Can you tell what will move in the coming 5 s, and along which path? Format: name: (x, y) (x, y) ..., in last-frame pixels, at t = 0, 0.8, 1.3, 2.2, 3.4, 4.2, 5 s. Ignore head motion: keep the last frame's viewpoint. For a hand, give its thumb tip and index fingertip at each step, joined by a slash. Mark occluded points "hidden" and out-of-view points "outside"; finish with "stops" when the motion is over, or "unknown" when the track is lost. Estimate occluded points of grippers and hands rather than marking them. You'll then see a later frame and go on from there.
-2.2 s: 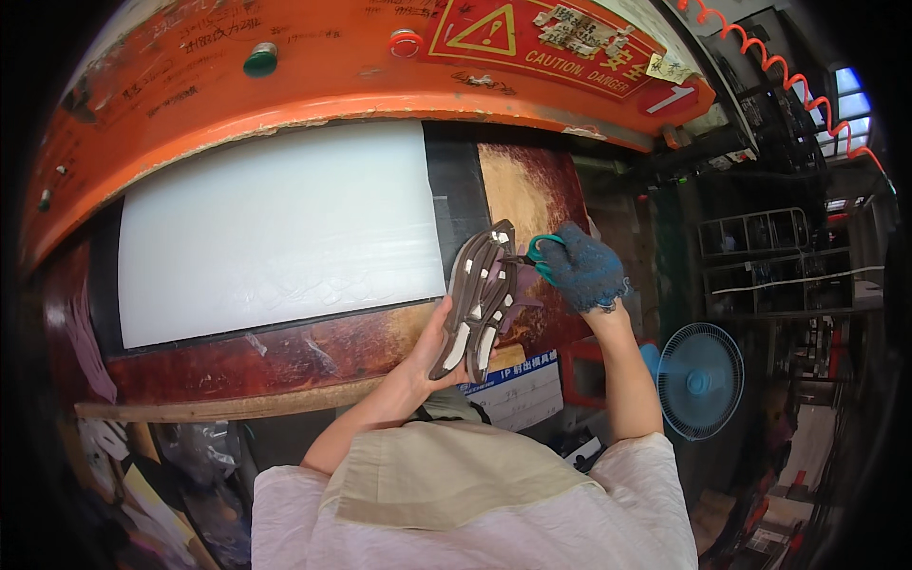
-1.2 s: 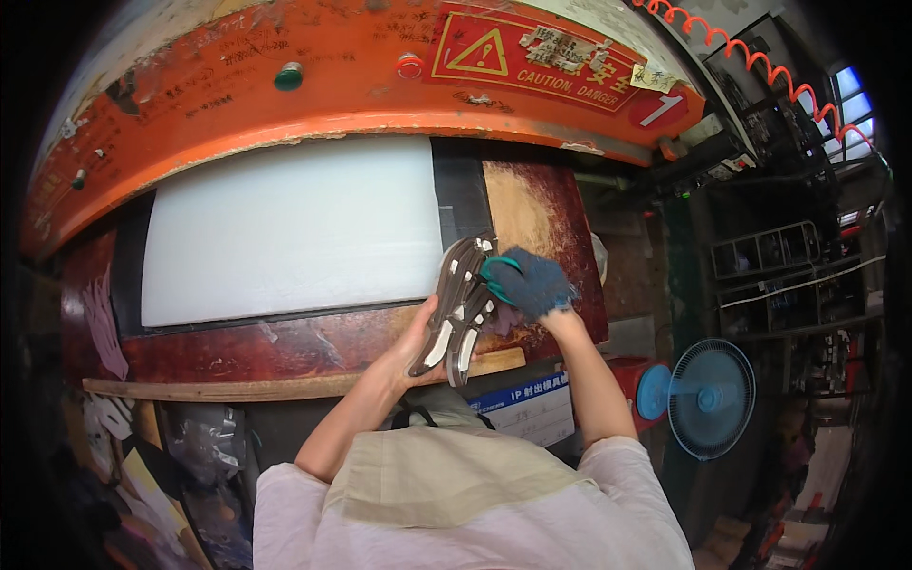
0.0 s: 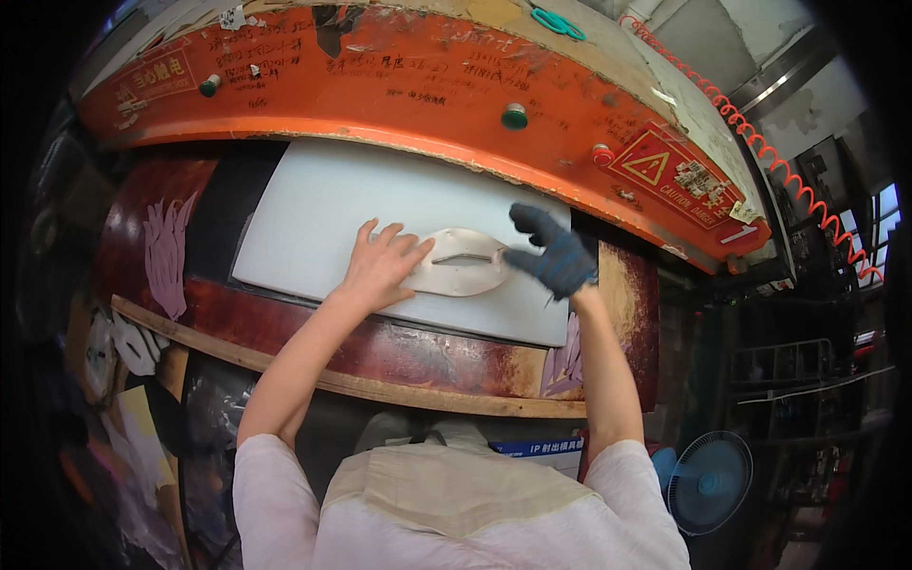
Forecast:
white and brown cutting die: (453, 262) (427, 249) (422, 241) (147, 363) (140, 341) (152, 400) (152, 399)
left hand: (413, 291)/(434, 244) (265, 454)/(254, 447) (324, 535)/(321, 533) (303, 562)/(303, 559) (245, 532)/(247, 528) (154, 476)/(149, 478) (119, 466)/(120, 455)
right hand: (501, 253)/(514, 210) (452, 280)/(424, 219) (412, 214)/(386, 227) (133, 388)/(132, 343) (124, 358)/(108, 322) (151, 429)/(153, 406) (131, 462)/(141, 463)

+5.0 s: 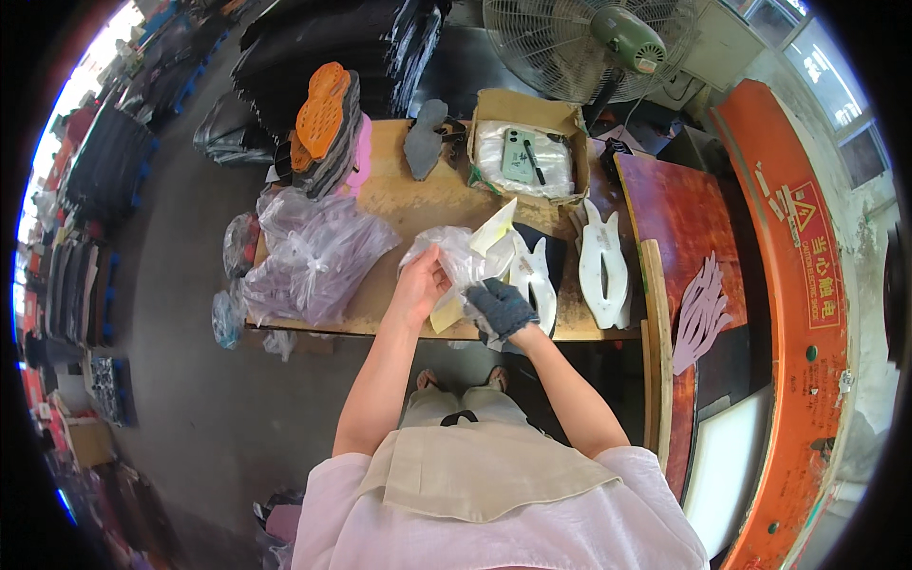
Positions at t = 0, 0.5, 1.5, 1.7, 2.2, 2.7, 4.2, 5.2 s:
clear plastic bag: (459, 261) (373, 202) hidden hidden hidden (505, 332) (471, 292) (605, 255)
stack of mauve cut pieces: (700, 312) (700, 312) (700, 312) (700, 312) (700, 312) (700, 312) (700, 312) (680, 292)
left hand: (432, 247)/(445, 245) (343, 148)/(366, 154) unknown
right hand: (469, 292)/(468, 303) (518, 352)/(517, 350) (537, 410)/(533, 418) (572, 369)/(572, 364) (532, 403)/(521, 398) (550, 335)/(549, 321) (572, 332)/(582, 321) (685, 295)/(702, 297)

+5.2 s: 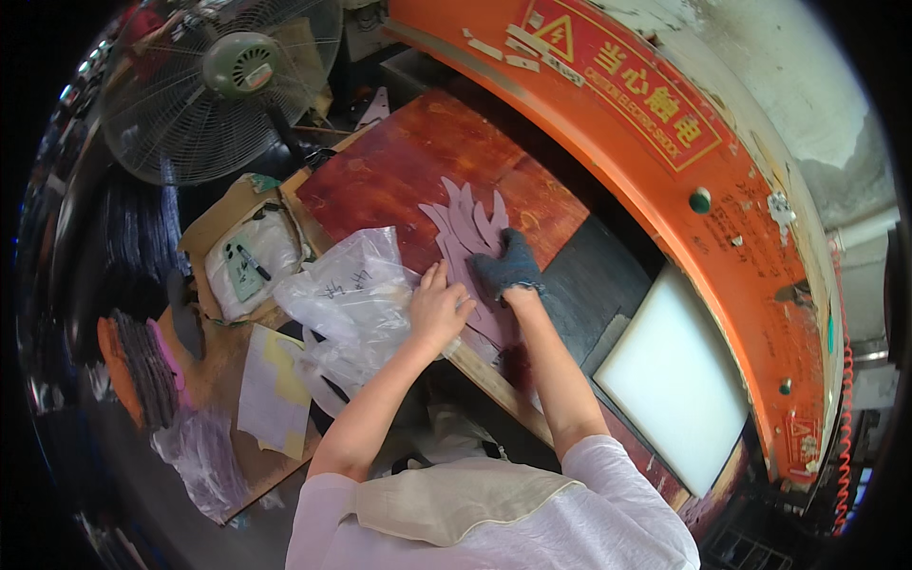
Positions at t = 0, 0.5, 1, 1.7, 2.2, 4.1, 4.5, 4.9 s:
clear plastic bag: (353, 302) (359, 302) (371, 293) (288, 468) (247, 515) (218, 432) (217, 443) (214, 482)
stack of mauve cut pieces: (472, 256) (488, 263) (503, 263) (301, 346) (289, 422) (238, 402) (250, 415) (280, 396)
left hand: (472, 307)/(460, 300) (480, 307)/(470, 298) (475, 259)/(464, 254) (311, 425)/(303, 422) (246, 486)/(241, 480) (176, 415)/(181, 404) (167, 442)/(172, 436) (182, 463)/(179, 461)
right hand: (475, 258)/(508, 234) (484, 252)/(480, 249) (506, 245)/(486, 246) (314, 379)/(303, 369) (291, 436)/(281, 410) (249, 418)/(245, 399) (269, 441)/(263, 425) (298, 424)/(291, 406)

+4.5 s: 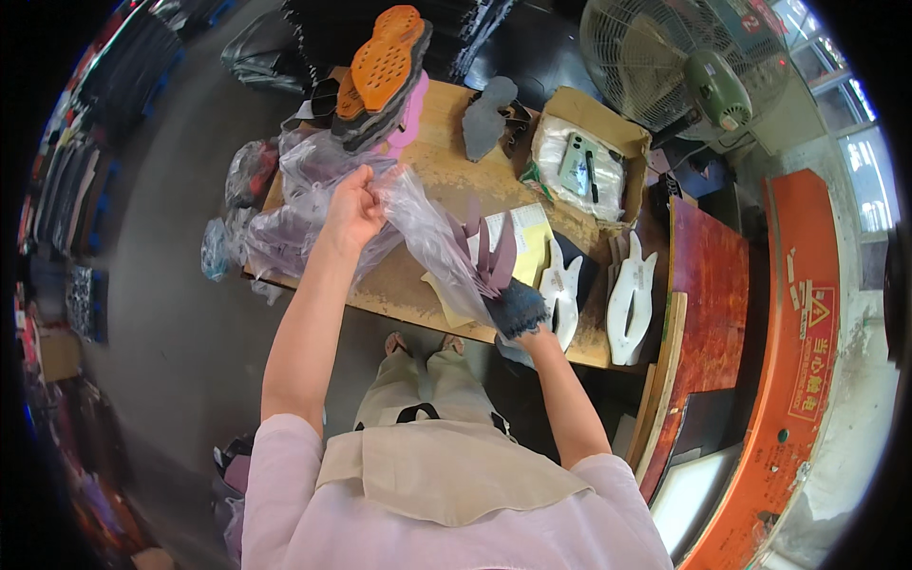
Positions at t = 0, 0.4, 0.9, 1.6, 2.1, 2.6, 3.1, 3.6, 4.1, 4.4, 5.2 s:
clear plastic bag: (428, 235) (450, 278) (464, 231) (456, 236) (460, 257) (452, 255) (449, 250) (453, 256) (446, 247) (442, 245) (437, 257)
stack of mauve cut pieces: (487, 256) (491, 265) (475, 237) (465, 244) (460, 260) (446, 257) (447, 253) (450, 258) (442, 251) (438, 249) (437, 263)
left hand: (365, 163)/(382, 168) (428, 217)/(423, 210) (417, 288)/(415, 271) (425, 271)/(421, 271) (515, 338)/(514, 321) (518, 317)/(508, 272) (498, 292)/(495, 289) (488, 289)/(491, 294) (480, 299)/(483, 296) (473, 278)/(470, 279) (444, 310)/(446, 306)
right hand: (483, 294)/(485, 276) (484, 301)/(487, 281) (472, 269)/(488, 228) (557, 289)/(559, 280) (545, 295)/(540, 291) (475, 342)/(483, 314) (504, 293)/(508, 281) (484, 323)/(481, 309) (507, 288)/(496, 277) (490, 287)/(480, 283) (467, 296)/(473, 296)

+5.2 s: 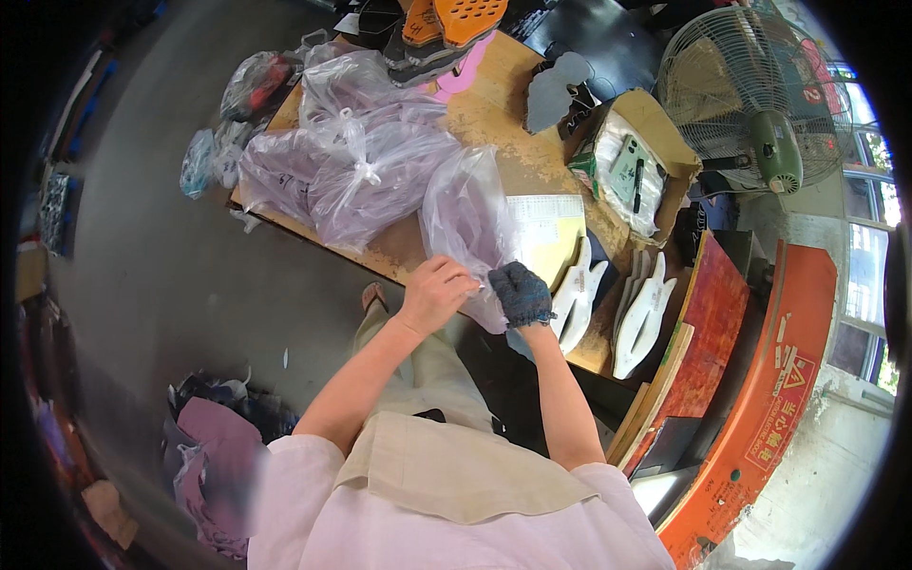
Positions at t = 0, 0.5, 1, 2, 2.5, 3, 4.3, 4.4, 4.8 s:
clear plastic bag: (469, 228) (488, 228) (498, 239) (486, 233) (483, 229) (480, 226) (479, 204) (478, 205) (469, 211)
stack of mauve cut pieces: (467, 235) (483, 235) (492, 247) (481, 239) (479, 235) (476, 231) (474, 208) (472, 208) (465, 215)
left hand: (467, 290)/(472, 287) (499, 324)/(484, 319) (504, 303)/(511, 290) (490, 290)/(490, 281) (479, 293)/(481, 284) (490, 292)/(487, 283) (469, 242)/(476, 233) (471, 247)/(476, 239) (468, 269)/(470, 265)
right hand: (491, 278)/(495, 278) (506, 282)/(510, 282) (515, 294)/(516, 283) (520, 292)/(525, 284) (508, 287)/(509, 281) (501, 306)/(495, 310) (493, 253)/(487, 245) (490, 255)/(485, 247) (475, 273)/(472, 269)

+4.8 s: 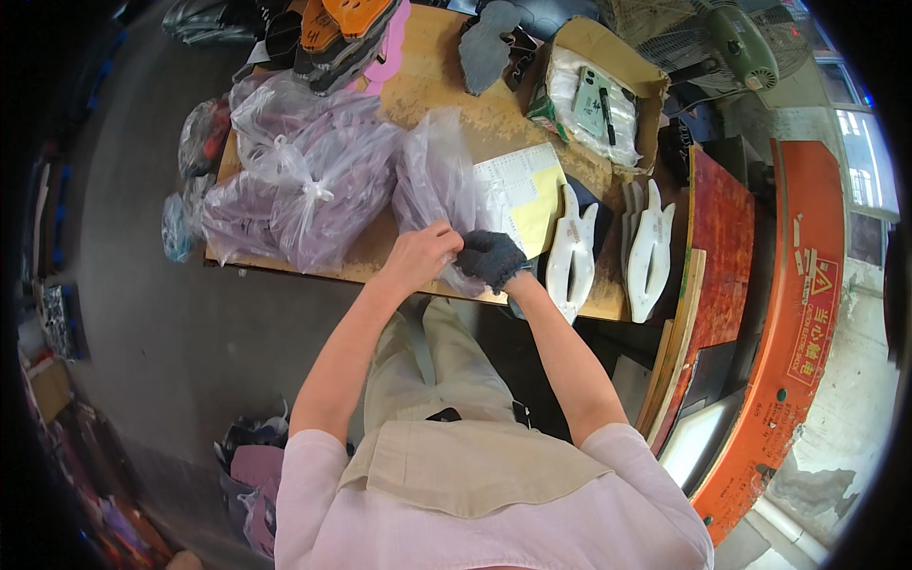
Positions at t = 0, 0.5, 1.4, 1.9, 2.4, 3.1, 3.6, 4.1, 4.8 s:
clear plastic bag: (437, 192) (444, 197) (393, 147) (357, 162) stops
stack of mauve cut pieces: (435, 198) (441, 204) (392, 151) (352, 171) stops
left hand: (450, 253)/(451, 249) (430, 265)/(430, 264) (314, 229)/(291, 195) (381, 266)/(383, 249) (461, 258)/(459, 233) (453, 265)/(450, 242) (451, 259)/(449, 233) (456, 254)/(456, 228) (458, 254)/(457, 229)
right hand: (460, 255)/(457, 251) (459, 255)/(462, 249) (307, 196)/(316, 157) (483, 300)/(489, 286) (598, 167)/(599, 162) (606, 122)/(605, 123) (578, 266)/(578, 266) (542, 281)/(565, 269) (531, 286)/(564, 270)

